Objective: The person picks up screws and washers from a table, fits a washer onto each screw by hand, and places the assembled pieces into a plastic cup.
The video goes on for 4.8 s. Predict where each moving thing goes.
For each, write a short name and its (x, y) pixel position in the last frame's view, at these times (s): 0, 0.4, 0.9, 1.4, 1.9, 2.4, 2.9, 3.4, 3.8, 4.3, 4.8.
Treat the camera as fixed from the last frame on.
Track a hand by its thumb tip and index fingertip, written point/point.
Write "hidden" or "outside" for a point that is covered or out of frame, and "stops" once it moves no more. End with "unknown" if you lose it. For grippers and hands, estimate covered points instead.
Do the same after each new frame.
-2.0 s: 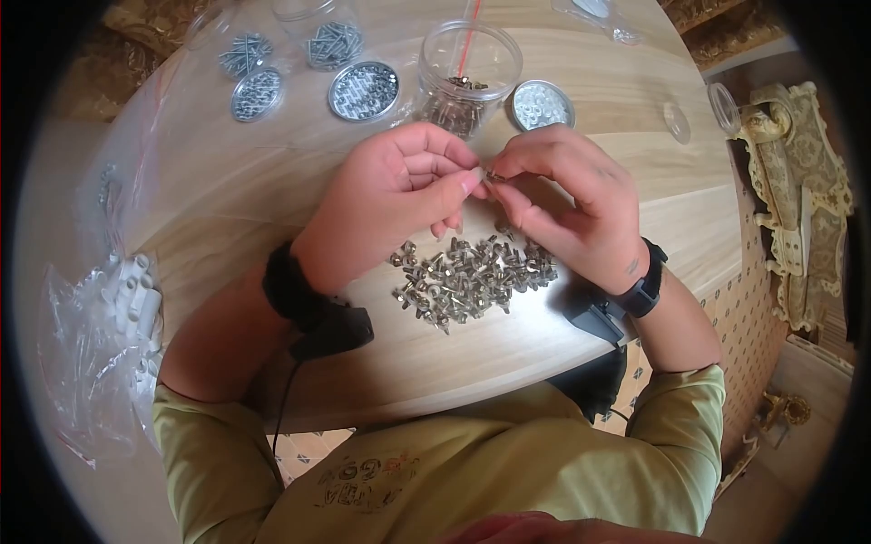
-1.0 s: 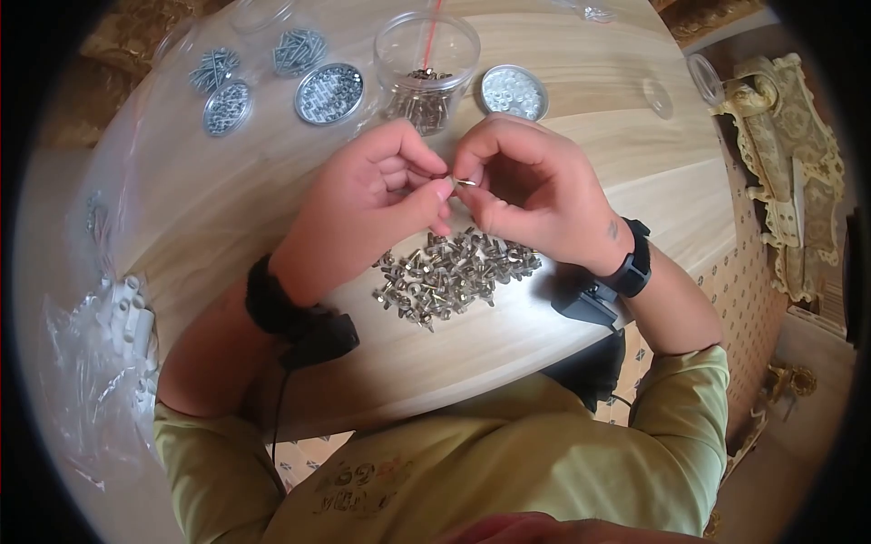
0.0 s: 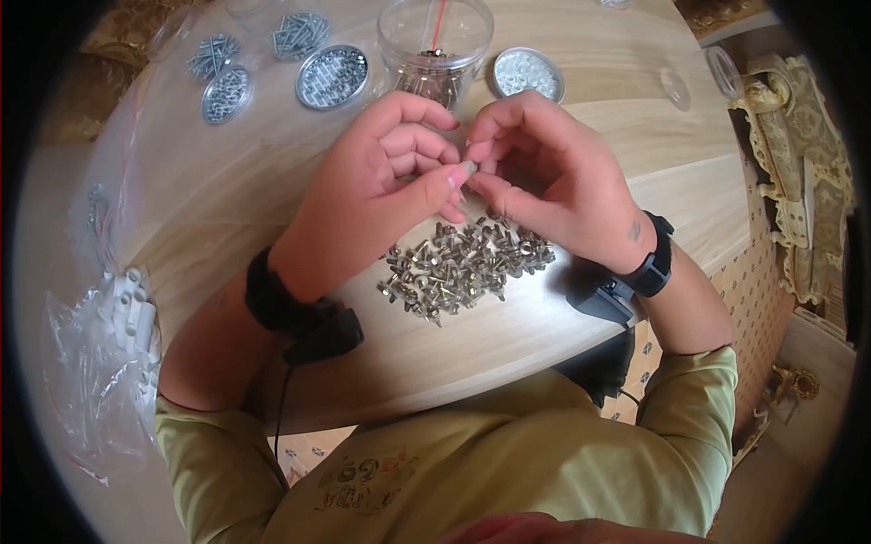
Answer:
metal screw with washer: (472, 166) (473, 165) (473, 164) (476, 163) (470, 176) (475, 172) (473, 159) (468, 158) (471, 160) (411, 68) hidden
left hand: (458, 174)/(455, 126) (447, 174)/(455, 126) (453, 167)/(452, 138) (451, 172)/(454, 153) (447, 177)/(444, 172) (450, 170)/(449, 148) (443, 163)/(442, 132) (442, 162)/(438, 132) (443, 161)/(434, 132) (359, 98)/(317, 55) (357, 71)/(304, 13)
right hand: (484, 182)/(479, 148) (480, 186)/(481, 138) (482, 190)/(478, 150) (488, 186)/(487, 156) (492, 188)/(486, 176) (486, 154)/(475, 138) (499, 166)/(494, 147) (489, 173)/(485, 146) (492, 175)/(486, 153) (545, 138)/(552, 115) (525, 212)/(520, 186)

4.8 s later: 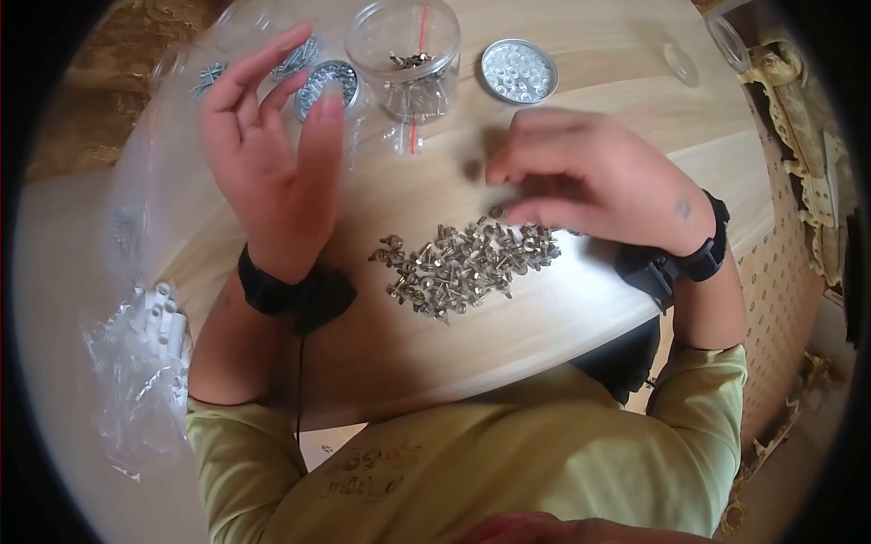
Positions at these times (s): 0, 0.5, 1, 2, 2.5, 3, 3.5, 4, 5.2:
metal screw with washer: (497, 212) (513, 226) (471, 169) (468, 185) (468, 178) (470, 183) (468, 192) (475, 203) hidden
left hand: (335, 91)/(273, 47) (381, 169)/(357, 111) (433, 207)/(450, 184) (451, 201)/(447, 200) (443, 186)/(453, 186) (451, 201)/(444, 195) (437, 208)/(445, 204) (442, 216)/(456, 213) (449, 216)/(475, 186)
right hand: (520, 209)/(513, 184) (537, 227)/(527, 216) (500, 176)/(491, 160) (483, 194)/(479, 174) (480, 188)/(479, 173) (485, 201)/(477, 180) (484, 207)/(481, 187) (498, 214)/(496, 193) (557, 224)/(564, 201)

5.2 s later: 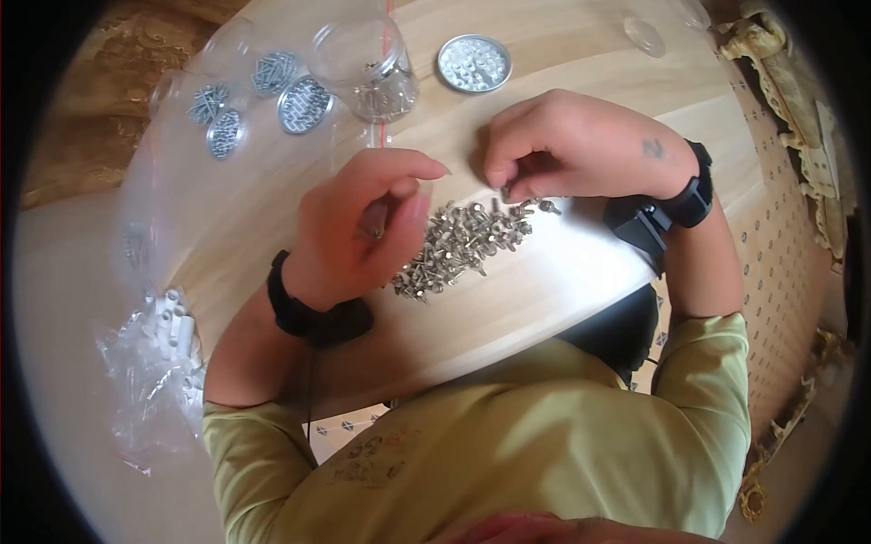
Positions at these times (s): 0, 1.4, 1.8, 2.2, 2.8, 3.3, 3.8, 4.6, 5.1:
metal screw with washer: (508, 192) (431, 173) (433, 177) (432, 171) (431, 161) hidden hidden hidden hidden
metal screw with washer: hidden hidden hidden hidden hidden (522, 187) (501, 170) (456, 177) (424, 183)
left hand: (413, 200)/(431, 170) (421, 184)/(451, 168) (424, 183)/(432, 181) (414, 172)/(431, 168) (407, 167)/(423, 166) (306, 77)/(287, 24) (398, 195)/(409, 141) (418, 189)/(457, 162) (413, 196)/(437, 138)
right hand: (520, 200)/(523, 177) (437, 194)/(405, 158) (441, 190)/(418, 171) (443, 175)/(422, 163) (465, 163)/(455, 149) (502, 82)/(489, 73) (537, 179)/(526, 164) (445, 197)/(428, 165) (443, 199)/(430, 167)

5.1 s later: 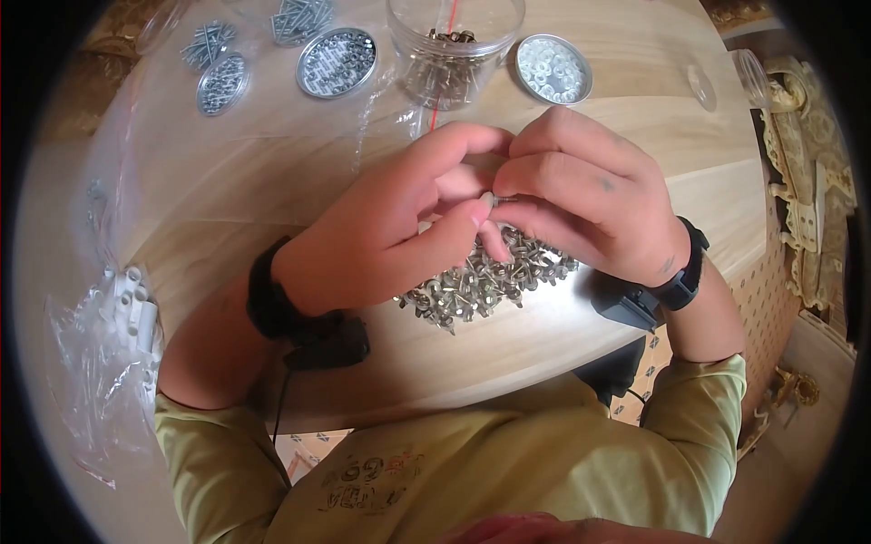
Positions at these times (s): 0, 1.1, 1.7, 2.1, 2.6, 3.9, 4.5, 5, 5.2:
metal screw with washer: (495, 200) (493, 181) (491, 177) (487, 174) (549, 164) (372, 69) hidden hidden hidden
metal screw with washer: (612, 227) (612, 227) (612, 227) (612, 227) (612, 227) (612, 227) (570, 158) (540, 180) (549, 184)
left hand: (471, 209)/(507, 144) (468, 169)/(491, 134) (462, 175)/(487, 129) (462, 183)/(474, 143) (506, 177)/(497, 154) (434, 50)/(392, 5) (542, 204)/(534, 184) (547, 218)/(546, 205) (543, 216)/(539, 197)
right hand: (506, 220)/(508, 183) (511, 189)/(499, 157) (507, 198)/(506, 170) (510, 189)/(509, 171) (573, 182)/(585, 158) (612, 181)/(604, 162) (585, 185)/(580, 153) (564, 203)/(563, 182) (570, 194)/(569, 177)

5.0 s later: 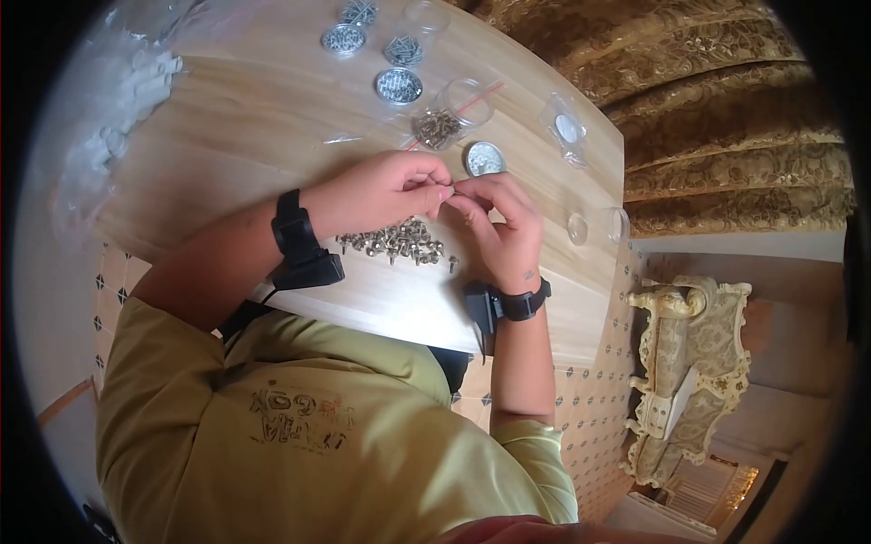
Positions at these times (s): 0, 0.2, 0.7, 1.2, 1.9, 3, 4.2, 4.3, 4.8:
metal screw with washer: (450, 185) (453, 190) (450, 191) (451, 201) hidden hidden (463, 204) (465, 202) hidden
left hand: (445, 198)/(446, 199) (442, 199)/(444, 197) (442, 200)/(442, 197) (443, 201)/(438, 201) (419, 181)/(410, 185) (434, 195)/(423, 200) (458, 201)/(437, 225) (460, 199)/(435, 227) (452, 104)/(443, 134)
right hand: (455, 202)/(460, 189) (460, 200)/(464, 187) (456, 204)/(462, 192) (452, 213)/(454, 196) (451, 225)/(453, 208) (450, 222)/(448, 207) (470, 221)/(470, 202) (473, 220)/(470, 203) (514, 182)/(520, 169)

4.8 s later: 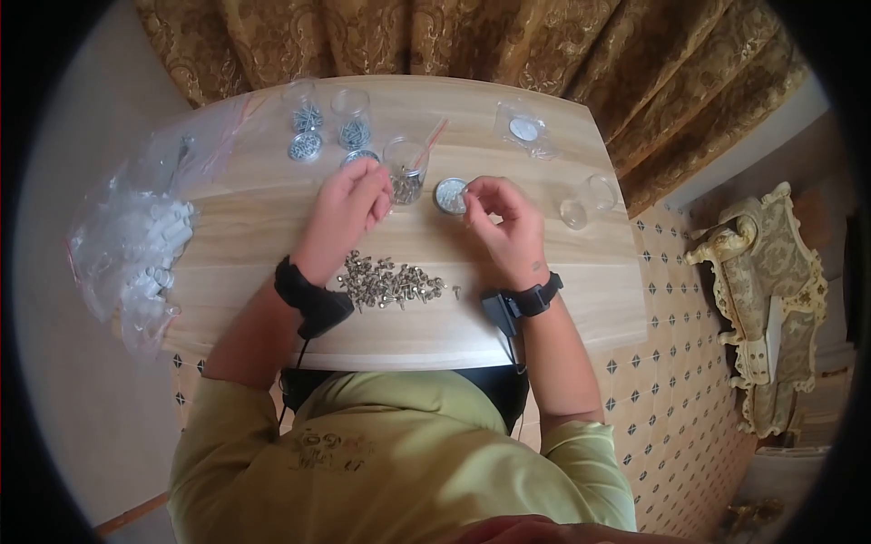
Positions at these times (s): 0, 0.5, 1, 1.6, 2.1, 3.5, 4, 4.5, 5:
metal screw with washer: (456, 291) (456, 291) (456, 291) (456, 291) (456, 291) (456, 291) (456, 291) (456, 291) (444, 259)
left hand: (379, 169)/(384, 194) (405, 203)/(387, 223) (419, 247)/(413, 249) (410, 242)/(405, 243) (414, 235)/(415, 240) (409, 234)/(405, 229) (391, 161)/(387, 150) (384, 223)/(386, 198) (408, 251)/(414, 237)
right hand: (468, 202)/(469, 189) (453, 260)/(448, 250) (437, 271)/(434, 261) (424, 247)/(421, 210) (429, 242)/(426, 202) (435, 245)/(425, 201) (468, 199)/(473, 171) (467, 291)/(460, 274) (451, 268)/(447, 258)

